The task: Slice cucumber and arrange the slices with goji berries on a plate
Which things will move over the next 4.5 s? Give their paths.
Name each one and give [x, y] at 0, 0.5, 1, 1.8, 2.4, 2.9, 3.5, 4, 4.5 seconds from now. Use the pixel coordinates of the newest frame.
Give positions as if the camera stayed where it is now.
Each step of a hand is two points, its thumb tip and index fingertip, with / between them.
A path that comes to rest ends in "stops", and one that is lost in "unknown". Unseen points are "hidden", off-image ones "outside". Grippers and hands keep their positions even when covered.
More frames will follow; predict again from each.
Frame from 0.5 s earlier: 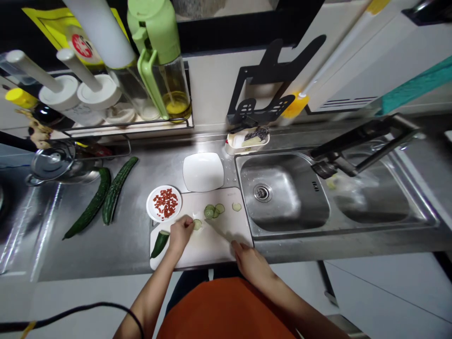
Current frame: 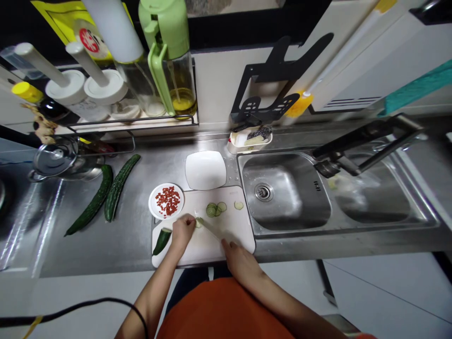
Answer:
kitchen knife: [215, 233] [215, 232] [215, 233] [223, 238] [224, 237] [223, 236] [228, 238] [226, 235] [220, 233]
cucumber slice: [198, 222] [199, 222] [199, 222] [194, 219] [192, 212] [185, 217] stops
left hand: [193, 221]/[195, 224] [193, 221]/[195, 224] [193, 221]/[195, 224] [190, 221]/[191, 222] [191, 217]/[191, 215] [210, 215]/[214, 212] [203, 219]/[204, 220] [199, 222]/[201, 223] [196, 223]/[199, 222]
right hand: [235, 254]/[224, 247] [235, 255]/[223, 247] [235, 253]/[223, 247] [247, 261]/[232, 251] [247, 259]/[232, 252] [245, 257]/[231, 249] [252, 260]/[238, 251] [247, 259]/[233, 249] [239, 255]/[226, 246]

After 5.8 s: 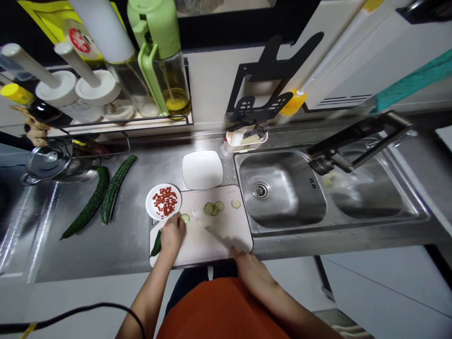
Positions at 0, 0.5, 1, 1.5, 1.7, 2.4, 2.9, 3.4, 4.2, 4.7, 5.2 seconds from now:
cucumber slice: hidden hidden hidden hidden [208, 208] [209, 208] [206, 213] [202, 221] [202, 221] [202, 222] [195, 220]
left hand: [180, 221]/[181, 217] [186, 219]/[180, 209] [190, 213]/[183, 205] [197, 215]/[196, 209] [204, 213]/[205, 206] [207, 212]/[207, 206] [205, 215]/[204, 218] [200, 222]/[199, 226] [195, 221]/[198, 222] [196, 221]/[198, 222] [191, 221]/[192, 222]
right hand: [246, 262]/[233, 255] [247, 263]/[233, 254] [247, 264]/[232, 256] [245, 261]/[233, 255] [246, 262]/[232, 253] [246, 261]/[232, 253] [249, 264]/[234, 255] [246, 257]/[233, 248] [238, 253]/[226, 246] [236, 253]/[225, 248] [248, 263]/[235, 256]

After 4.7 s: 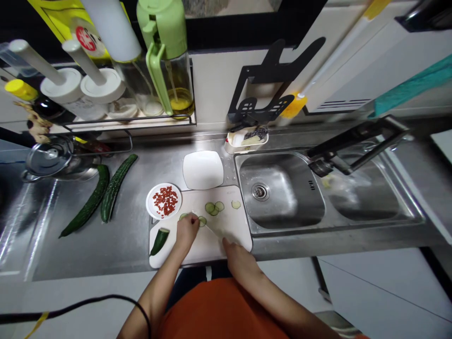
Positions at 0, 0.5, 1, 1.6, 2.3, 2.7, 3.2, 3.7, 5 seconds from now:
kitchen knife: [218, 234] [226, 240] [226, 239] [226, 239] [226, 239] [227, 239] [220, 231] [218, 230] [224, 235]
cucumber slice: [202, 221] [195, 220] [185, 218] [184, 218] [184, 218] hidden hidden hidden hidden
cucumber slice: [209, 207] [209, 207] [209, 207] [210, 206] [211, 206] [203, 217] stops
left hand: [196, 220]/[198, 222] [191, 220]/[193, 222] [180, 221]/[181, 216] [207, 209]/[209, 204] [208, 208]/[210, 207] [198, 217]/[200, 218] stops
right hand: [236, 252]/[225, 248] [247, 263]/[234, 255] [248, 261]/[234, 252] [249, 261]/[235, 252] [249, 261]/[235, 251] [251, 263]/[236, 255] [238, 253]/[226, 244] [234, 246]/[224, 241] [247, 251]/[234, 245]

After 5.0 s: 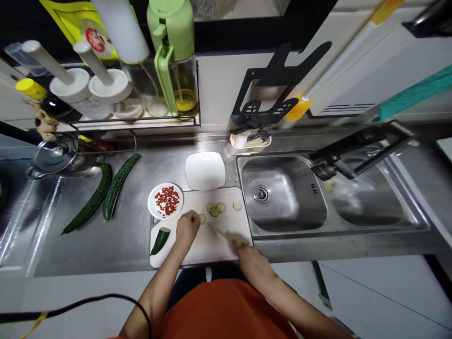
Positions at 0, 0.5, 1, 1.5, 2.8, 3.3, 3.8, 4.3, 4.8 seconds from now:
cucumber slice: [202, 218] [187, 217] [184, 219] [184, 219] hidden hidden hidden hidden hidden
cucumber slice: [210, 207] [210, 207] [210, 207] [211, 208] [204, 219] [204, 218] [204, 218] [201, 217] [187, 217]
left hand: [196, 218]/[199, 220] [183, 220]/[184, 220] [203, 209]/[204, 203] [209, 205]/[210, 205] [199, 218]/[201, 221] [198, 217]/[200, 220] [198, 217]/[201, 219] [196, 217]/[197, 220] [182, 219]/[184, 221]
right hand: [248, 253]/[235, 247] [251, 255]/[237, 248] [248, 254]/[235, 247] [247, 253]/[235, 247] [247, 256]/[234, 247] [237, 248]/[227, 243] [235, 249]/[224, 244] [248, 261]/[235, 253] [248, 261]/[235, 252]

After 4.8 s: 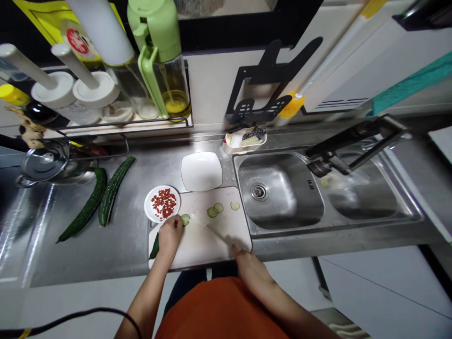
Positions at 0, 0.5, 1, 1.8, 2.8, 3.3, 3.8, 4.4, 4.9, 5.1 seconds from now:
cucumber slice: [212, 212] [212, 212] [213, 211] [211, 213] [203, 220] [203, 219] [203, 219] [204, 219] [183, 221] [183, 221]
left hand: [179, 222]/[182, 223] [197, 216]/[198, 209] [211, 214]/[213, 208] [209, 214]/[211, 215] [199, 220]/[200, 220] [196, 220]/[199, 221] [197, 220]/[199, 221] [198, 220]/[200, 222] [178, 224]/[180, 224] [178, 225]/[180, 222]
right hand: [247, 261]/[234, 252] [246, 261]/[234, 252] [245, 260]/[232, 250] [244, 259]/[232, 249] [247, 258]/[234, 248] [236, 250]/[226, 244] [233, 247]/[224, 242] [246, 258]/[233, 250] stops

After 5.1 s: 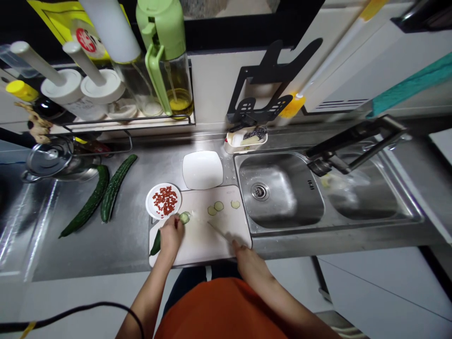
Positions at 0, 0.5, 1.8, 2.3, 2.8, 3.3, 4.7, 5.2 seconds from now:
kitchen knife: [225, 234] [225, 236] [227, 236] [228, 236] [228, 239] [221, 229] [218, 227] [217, 227]
cucumber slice: [212, 210] [212, 210] [214, 208] [210, 209] [205, 216] stops
left hand: [179, 221]/[181, 219] [186, 217]/[187, 215] [212, 214]/[215, 216] [210, 211]/[211, 211] [199, 217]/[201, 219] [198, 215]/[200, 219] [198, 219]/[197, 213] [197, 215]/[199, 217]
right hand: [248, 257]/[234, 246] [248, 257]/[234, 246] [246, 255]/[236, 249] [249, 257]/[236, 249] [254, 263]/[238, 252] [242, 249]/[230, 243] [236, 243]/[227, 239] [234, 243]/[225, 238]

